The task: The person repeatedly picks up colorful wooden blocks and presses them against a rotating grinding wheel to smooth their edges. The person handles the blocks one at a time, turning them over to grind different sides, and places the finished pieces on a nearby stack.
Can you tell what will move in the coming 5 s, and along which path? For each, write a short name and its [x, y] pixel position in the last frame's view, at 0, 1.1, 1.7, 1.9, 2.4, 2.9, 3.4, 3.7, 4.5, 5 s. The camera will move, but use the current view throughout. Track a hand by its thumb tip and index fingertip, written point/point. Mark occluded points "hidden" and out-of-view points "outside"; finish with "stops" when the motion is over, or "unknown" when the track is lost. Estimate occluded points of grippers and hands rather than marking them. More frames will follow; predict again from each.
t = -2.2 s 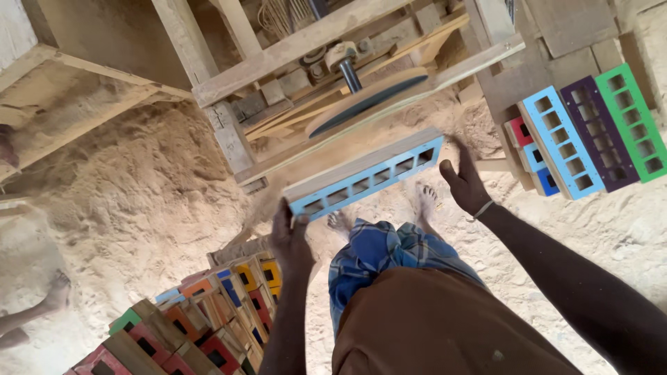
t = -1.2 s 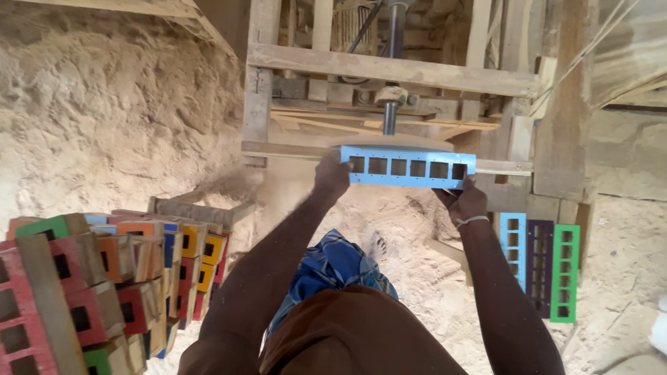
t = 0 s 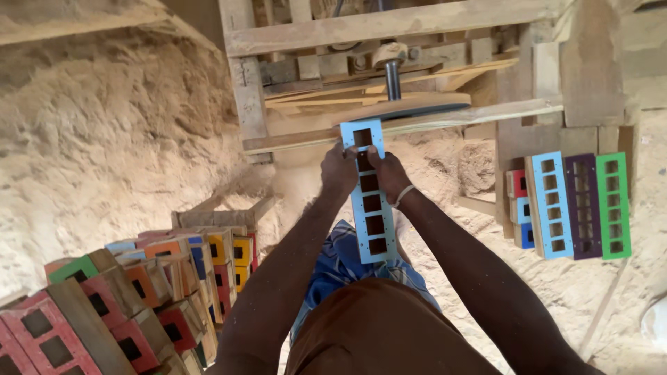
light blue wooden block with six square holes: [369, 192] [436, 189] [302, 146] [314, 146] [419, 133] [444, 151] [332, 136] [349, 137] [501, 143] [509, 220]
left hand: [353, 147]/[347, 140] [400, 194]/[397, 168] [240, 159]/[246, 155] [252, 160]/[257, 158] [352, 147]/[352, 142] [369, 169]/[357, 146] [257, 152]/[265, 153] [280, 151]/[277, 149] [419, 173]/[407, 168] [450, 275]/[450, 236]
right hand: [370, 146]/[363, 165] [447, 203]/[459, 168] [373, 133]/[359, 140] [385, 133]/[372, 139] [494, 115]/[471, 124] [527, 142]/[504, 138] [398, 128]/[396, 128] [421, 122]/[419, 124] [589, 136]/[581, 127] [584, 176]/[566, 172]

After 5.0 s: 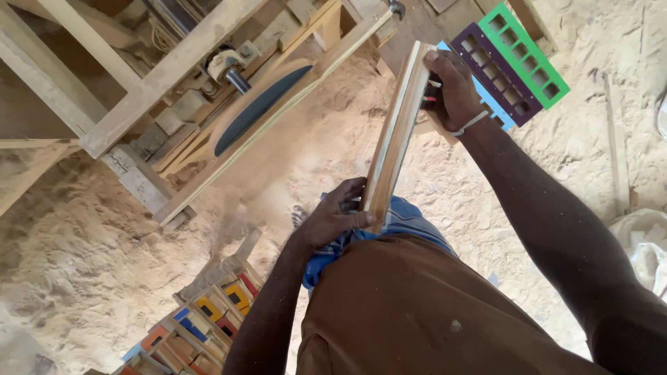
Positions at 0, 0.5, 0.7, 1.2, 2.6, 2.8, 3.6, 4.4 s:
light blue wooden block with six square holes: [398, 138] [312, 160] [257, 163] [291, 118] [392, 116] [409, 130] hidden [484, 56]
red wooden block with six square holes: outside outside outside outside outside outside outside [254, 227]
left hand: [371, 218]/[366, 181] [239, 210]/[260, 201] [209, 208]/[217, 201] [221, 167]/[229, 168] [326, 185]/[312, 166] [364, 195]/[355, 172] outside [264, 252]/[238, 249]
right hand: [431, 58]/[422, 62] [360, 106]/[351, 106] [299, 111]/[295, 122] [315, 72]/[306, 82] [465, 82]/[424, 76] [433, 114]/[417, 112] [382, 131]/[388, 110] [288, 241]/[264, 221]

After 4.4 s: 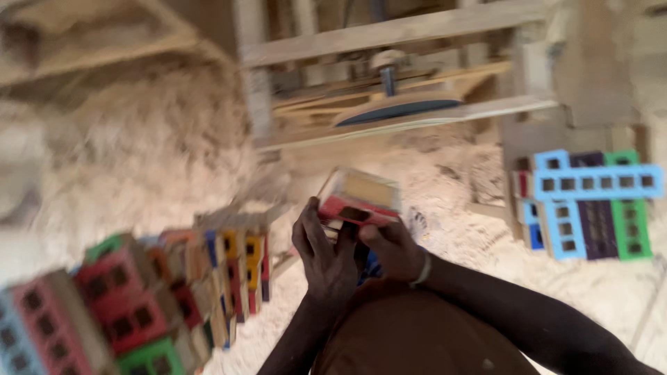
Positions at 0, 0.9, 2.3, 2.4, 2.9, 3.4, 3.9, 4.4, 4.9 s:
red wooden block with six square holes: [357, 203] [370, 189] [330, 164] [317, 151] [337, 147] [416, 131] [470, 129] [395, 175] [368, 191]
left hand: [352, 228]/[338, 212] [355, 142]/[352, 145] [270, 184]/[271, 177] [259, 172]/[266, 168] [279, 163]/[282, 161] [350, 151]/[352, 148] [387, 154]/[381, 137] [379, 175]/[365, 149] [353, 148]/[353, 146]
right hand: [371, 232]/[356, 204] [373, 134]/[366, 150] [399, 147]/[390, 144] [384, 142]/[375, 141] [399, 139]/[392, 139] [482, 122]/[467, 123] [524, 128]/[539, 119] [404, 182]/[414, 162] [370, 145]/[367, 161]

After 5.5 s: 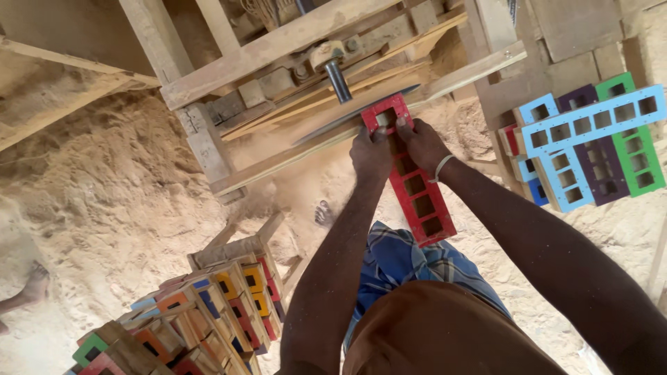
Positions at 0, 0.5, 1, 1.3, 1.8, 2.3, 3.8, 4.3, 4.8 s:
red wooden block with six square holes: [409, 170] [384, 184] [275, 171] [293, 162] [365, 129] [429, 97] [323, 200] [290, 149] [364, 120]
left hand: [382, 127]/[375, 127] [351, 197]/[335, 174] [216, 198]/[226, 194] [236, 192]/[243, 188] [303, 161]/[308, 156] [363, 126]/[362, 122] [268, 234]/[242, 217] [230, 187]/[233, 177] [296, 159]/[290, 158]
right hand: [399, 120]/[400, 137] [403, 190]/[408, 154] [339, 141]/[332, 146] [358, 134]/[350, 140] [437, 97]/[420, 105] [506, 58]/[484, 67] [407, 176]/[400, 151] [359, 122]/[355, 116] [433, 87]/[425, 92]

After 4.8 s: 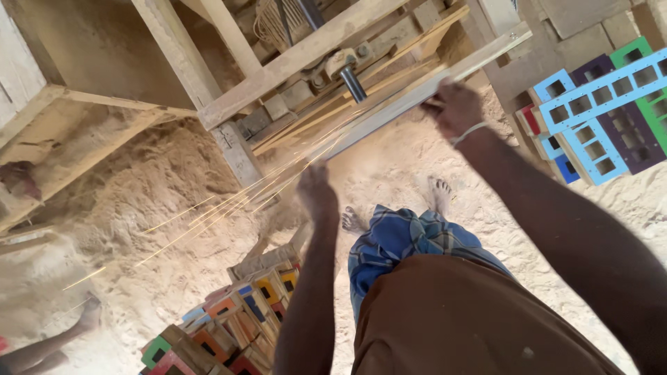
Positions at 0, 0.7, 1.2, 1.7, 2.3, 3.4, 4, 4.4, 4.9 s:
red wooden block with six square holes: [381, 117] [554, 131] [617, 129] [624, 115] stops
red wooden block with six square holes: hidden hidden hidden hidden outside [383, 194] [384, 186] [421, 162] [434, 159]
left hand: [321, 161]/[315, 161] [472, 192]/[466, 192] [382, 243]/[369, 230] [363, 288]/[347, 267] outside [345, 162]/[346, 158] [347, 145]/[347, 147] [384, 116]/[380, 126] [399, 119]/[394, 115]
right hand: [444, 77]/[437, 83] [596, 118]/[601, 107] [630, 114]/[644, 130] [574, 140]/[600, 133] [447, 181]/[444, 169] [366, 143]/[362, 162] [361, 125]/[361, 148] [399, 104]/[391, 122] [416, 101]/[408, 112]

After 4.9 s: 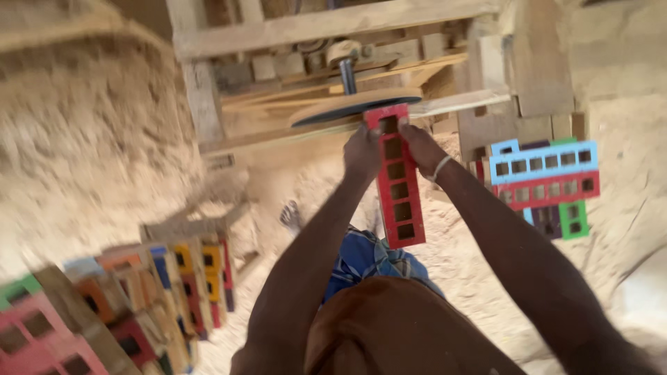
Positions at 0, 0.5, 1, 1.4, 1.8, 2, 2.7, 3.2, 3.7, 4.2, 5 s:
red wooden block with six square holes: [396, 176] [303, 175] [270, 152] [317, 144] [377, 130] [396, 125] [418, 177] [356, 175] [299, 142] [396, 121] [362, 194]
left hand: [379, 129]/[374, 124] [242, 196]/[232, 185] [207, 166]/[214, 164] [254, 159]/[258, 156] [313, 145]/[315, 142] [331, 141]/[331, 135] [350, 204]/[341, 181] [284, 200]/[282, 183] [238, 150]/[247, 146] [330, 132]/[329, 136] [342, 170]/[325, 148]
right hand: [399, 119]/[387, 126] [367, 149]/[359, 145] [341, 135]/[330, 143] [386, 129]/[370, 133] [446, 112]/[431, 118] [468, 105]/[451, 112] [480, 170]/[473, 160] [431, 163]/[416, 158] [362, 118]/[351, 120] [456, 104]/[444, 102] [368, 170]/[362, 159]

